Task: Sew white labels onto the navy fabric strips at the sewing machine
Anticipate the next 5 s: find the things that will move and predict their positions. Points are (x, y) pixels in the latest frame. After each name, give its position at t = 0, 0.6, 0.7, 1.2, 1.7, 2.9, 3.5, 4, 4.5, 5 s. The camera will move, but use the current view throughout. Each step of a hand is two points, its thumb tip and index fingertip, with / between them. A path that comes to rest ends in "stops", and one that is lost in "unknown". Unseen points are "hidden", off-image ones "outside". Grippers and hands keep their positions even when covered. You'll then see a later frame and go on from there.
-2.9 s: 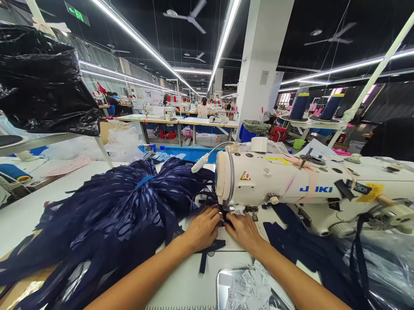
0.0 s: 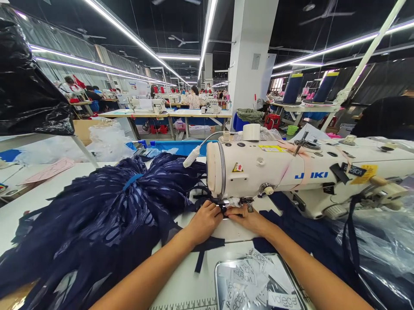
navy fabric strip: (221, 210) (213, 214) (216, 213) (220, 211) (220, 211) (212, 205) (215, 207) stops
left hand: (221, 218)/(219, 220) (206, 212)/(210, 211) (210, 217)/(216, 215) (213, 223)/(222, 221) (212, 224)/(222, 219) (210, 215)/(210, 205) (224, 226)/(216, 204) (224, 227)/(216, 204) (223, 225)/(217, 200) (224, 222)/(216, 200)
right hand: (230, 214)/(223, 217) (233, 221)/(224, 219) (232, 221)/(223, 218) (231, 223)/(222, 219) (231, 223)/(222, 219) (230, 217)/(230, 210) (240, 223)/(235, 228) (238, 225)/(233, 230) (236, 222)/(230, 226) (240, 214)/(233, 216)

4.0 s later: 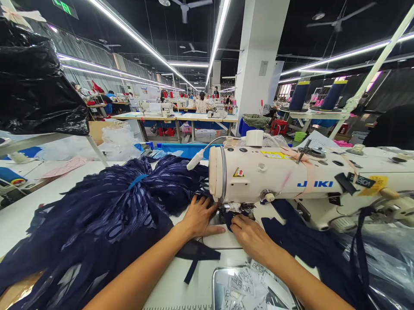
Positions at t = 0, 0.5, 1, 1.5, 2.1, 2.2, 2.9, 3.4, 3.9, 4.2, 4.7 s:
navy fabric strip: (199, 252) (199, 252) (199, 252) (204, 246) (224, 247) (226, 240) (227, 236) (233, 277) (236, 296) (236, 296) (233, 229)
left hand: (224, 232)/(218, 208) (224, 230)/(219, 204) (225, 228)/(218, 204) (198, 239)/(199, 237) (216, 235)/(218, 240) (222, 231)/(220, 234) (227, 232)/(223, 234) (240, 250)/(231, 251) (240, 252)/(234, 255) (238, 250)/(234, 248) (216, 224)/(218, 227)
right hand: (239, 232)/(233, 236) (237, 228)/(231, 232) (241, 220)/(235, 222) (243, 218)/(241, 221) (256, 213)/(253, 213) (272, 215)/(269, 218) (274, 272)/(279, 284) (237, 243)/(233, 247) (237, 240)/(238, 238) (235, 240)/(236, 244) (276, 248)/(271, 246)

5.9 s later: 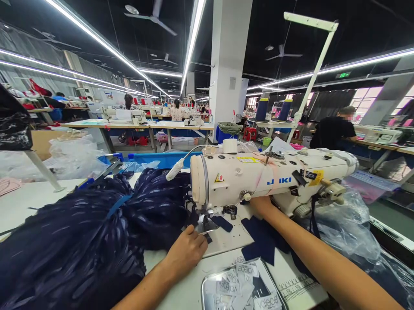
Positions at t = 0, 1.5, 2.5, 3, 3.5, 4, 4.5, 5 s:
small navy fabric tab: hidden hidden hidden hidden hidden (240, 231) (238, 225) (209, 229)
right hand: (250, 193)/(240, 188) (275, 226)/(273, 231) (228, 235)/(229, 236) (230, 238)/(234, 244) (217, 227)/(217, 230) (247, 231)/(246, 231) (244, 232)/(244, 239) (214, 233)/(212, 238)

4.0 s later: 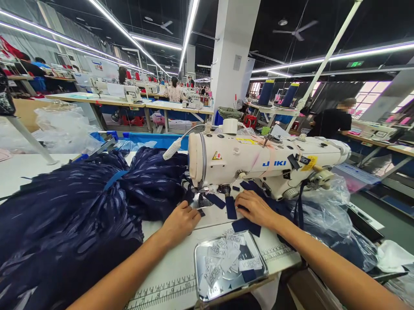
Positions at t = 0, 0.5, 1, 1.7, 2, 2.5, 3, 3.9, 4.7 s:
small navy fabric tab: (231, 208) (229, 202) (202, 205) (201, 205) (201, 205) (200, 207) (203, 202) stops
left hand: (196, 213)/(193, 221) (196, 214)/(193, 222) (191, 214)/(191, 221) (196, 215)/(193, 221) (195, 217)/(194, 222) (194, 224)/(194, 224) (201, 219)/(204, 220) (202, 215)/(205, 216) (182, 210)/(192, 208)
right hand: (237, 208)/(236, 208) (235, 209)/(234, 214) (206, 208)/(205, 213) (205, 207)/(204, 212) (205, 212)/(200, 216) (212, 212)/(203, 211) (215, 205)/(204, 203) (214, 204)/(203, 202) (209, 209)/(204, 204)

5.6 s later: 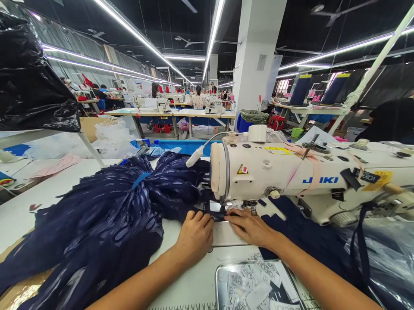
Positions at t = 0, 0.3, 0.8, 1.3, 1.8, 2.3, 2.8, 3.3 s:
navy fabric strip: (213, 214) (216, 214) (220, 211) (220, 210) (220, 210) (217, 207) (220, 210) (219, 211)
left hand: (211, 228)/(214, 226) (212, 228)/(215, 225) (212, 226)/(224, 221) (211, 226)/(224, 220) (206, 218)/(222, 213) (211, 212)/(212, 207) (214, 210)/(216, 208) (215, 209)/(217, 207)
right hand: (234, 224)/(224, 218) (235, 223)/(225, 220) (235, 225)/(226, 220) (235, 225)/(226, 219) (231, 227)/(226, 212) (232, 220)/(232, 212) (245, 224)/(239, 227) (240, 227)/(236, 229)

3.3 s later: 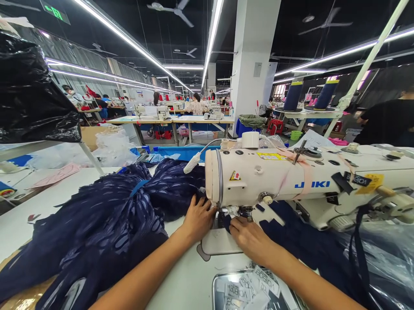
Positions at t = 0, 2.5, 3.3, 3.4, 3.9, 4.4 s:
navy fabric strip: hidden hidden hidden hidden (204, 254) (214, 306)
right hand: (238, 234)/(234, 236) (244, 230)/(237, 225) (193, 250)/(193, 225) (176, 228)/(186, 210) (191, 213)/(193, 215) (273, 289)/(264, 283)

